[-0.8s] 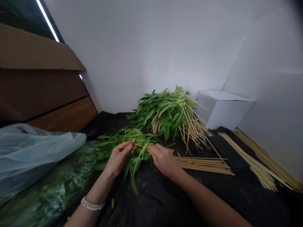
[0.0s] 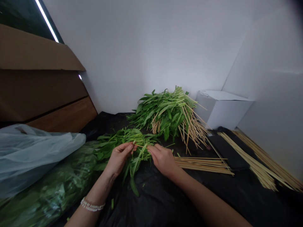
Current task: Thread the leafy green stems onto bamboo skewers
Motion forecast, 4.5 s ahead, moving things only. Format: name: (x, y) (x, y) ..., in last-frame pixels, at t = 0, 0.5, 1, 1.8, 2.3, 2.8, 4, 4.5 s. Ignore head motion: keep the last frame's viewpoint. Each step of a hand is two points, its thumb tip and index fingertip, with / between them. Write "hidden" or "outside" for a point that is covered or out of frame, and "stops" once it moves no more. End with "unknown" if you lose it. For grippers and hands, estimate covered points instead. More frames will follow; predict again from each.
bamboo skewer: (147, 148) (147, 149) (146, 151) (153, 145) (150, 145) (150, 146) (148, 146) (147, 148)
leafy green stem: (130, 160) (130, 160) (133, 161) (138, 158) hidden hidden hidden hidden
leafy green stem: hidden hidden hidden hidden (121, 149) (119, 149) (126, 158) (129, 161)
left hand: (134, 146)/(134, 143) (135, 147)/(135, 145) (140, 150)/(140, 149) (130, 147)/(128, 150) (134, 148)/(136, 144) (122, 143)/(121, 137) (131, 145)/(130, 142) (133, 148)/(132, 145)
right hand: (150, 150)/(147, 150) (150, 151)/(147, 150) (149, 153)/(146, 152) (157, 147)/(153, 146) (155, 150)/(151, 148) (153, 150)/(150, 150) (153, 151)/(149, 148) (151, 153)/(147, 150)

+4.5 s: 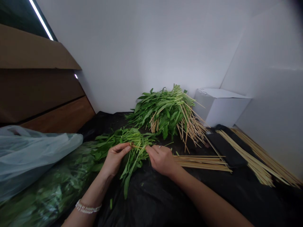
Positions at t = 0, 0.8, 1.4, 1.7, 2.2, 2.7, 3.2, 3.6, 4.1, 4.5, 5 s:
bamboo skewer: (145, 148) (145, 148) (145, 148) (146, 148) (144, 148) (146, 146) (156, 137) (152, 141) (147, 146) stops
leafy green stem: (127, 161) (128, 161) (128, 162) (128, 161) (128, 162) (137, 155) (146, 149) hidden hidden hidden hidden
right hand: (150, 152)/(146, 149) (150, 152)/(146, 149) (150, 153)/(145, 150) (150, 151)/(146, 150) (149, 153)/(145, 150) (152, 151)/(147, 150) (161, 141)/(156, 139) (157, 145)/(152, 144) (152, 151)/(147, 148) stops

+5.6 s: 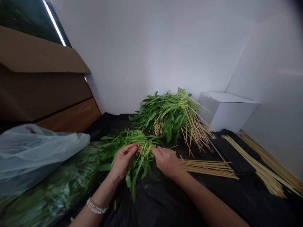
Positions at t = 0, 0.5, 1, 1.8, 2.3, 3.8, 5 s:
right hand: (156, 153)/(152, 150) (156, 153)/(151, 150) (156, 153)/(151, 150) (154, 155)/(150, 152) (154, 156)/(151, 154) (154, 154)/(154, 157) (154, 154)/(152, 155)

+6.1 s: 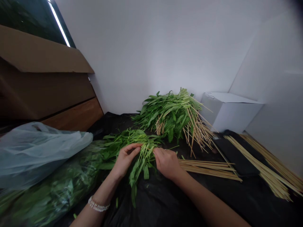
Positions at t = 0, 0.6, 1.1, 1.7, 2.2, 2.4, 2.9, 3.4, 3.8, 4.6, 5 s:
bamboo skewer: (153, 149) (152, 150) (153, 150) (152, 149) (152, 149) (153, 149) (152, 150) (152, 150) (152, 151) (147, 140) (158, 119)
left hand: (141, 149)/(142, 145) (141, 148)/(141, 144) (141, 148)/(140, 145) (141, 148)/(140, 146) (141, 148)/(140, 145) (141, 149)/(140, 146) (140, 147)/(140, 145) (141, 148)/(141, 147) (142, 149)/(142, 149) (122, 135)/(121, 132) (118, 136)/(135, 140)
right hand: (156, 153)/(155, 156) (156, 153)/(155, 155) (156, 153)/(155, 156) (155, 153)/(155, 155) (155, 153)/(155, 155) (155, 154)/(155, 156) (155, 153)/(154, 155) (155, 155)/(154, 157) (156, 156)/(154, 157) (161, 144)/(159, 144) (173, 137)/(168, 137)

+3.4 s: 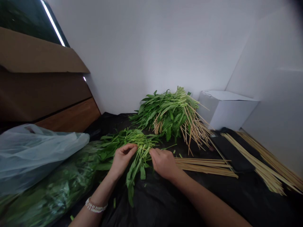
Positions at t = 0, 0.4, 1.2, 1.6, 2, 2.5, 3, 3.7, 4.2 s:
bamboo skewer: (149, 149) (150, 150) (146, 139) (155, 118) (152, 122) (137, 123) (124, 112) (123, 116) (131, 121)
left hand: (138, 148)/(138, 147) (139, 148)/(139, 149) (118, 136)/(117, 133) (114, 136)/(132, 140) (144, 147)/(146, 144) (147, 130)/(150, 132) (126, 118)/(127, 120) (121, 118)/(119, 119) (112, 123)/(111, 123)
right hand: (152, 154)/(152, 156) (153, 155)/(152, 156) (158, 144)/(157, 143) (170, 136)/(165, 136) (163, 140)/(159, 142) (154, 152)/(151, 144) (150, 155)/(147, 147) (149, 157)/(145, 150) (152, 154)/(148, 148)

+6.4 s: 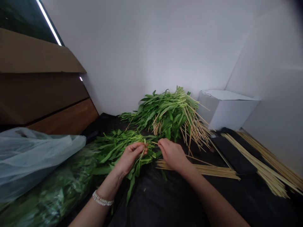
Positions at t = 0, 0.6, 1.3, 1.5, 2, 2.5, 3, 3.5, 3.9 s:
bamboo skewer: (179, 153) (177, 153) (176, 154) (177, 154) (176, 156) (176, 153) (175, 154) (173, 155) (173, 155)
leafy green stem: (140, 158) (140, 158) (140, 159) (140, 159) (141, 159) (148, 158) (148, 159) (146, 161) (145, 161)
leafy green stem: hidden hidden hidden hidden hidden hidden (137, 164) (137, 157) (138, 157)
left hand: (146, 146)/(147, 145) (146, 146)/(147, 143) (146, 146)/(146, 143) (145, 146)/(145, 144) (147, 148)/(146, 147) (144, 145)/(145, 148) (146, 163)/(146, 162) (143, 146)/(143, 146) (143, 146)/(143, 144)
right hand: (161, 146)/(160, 147) (158, 149)/(153, 146) (158, 149)/(153, 146) (158, 150)/(153, 146) (157, 152)/(152, 148) (160, 148)/(156, 146) (159, 149)/(155, 147) (156, 151)/(153, 148) (156, 152)/(152, 148)

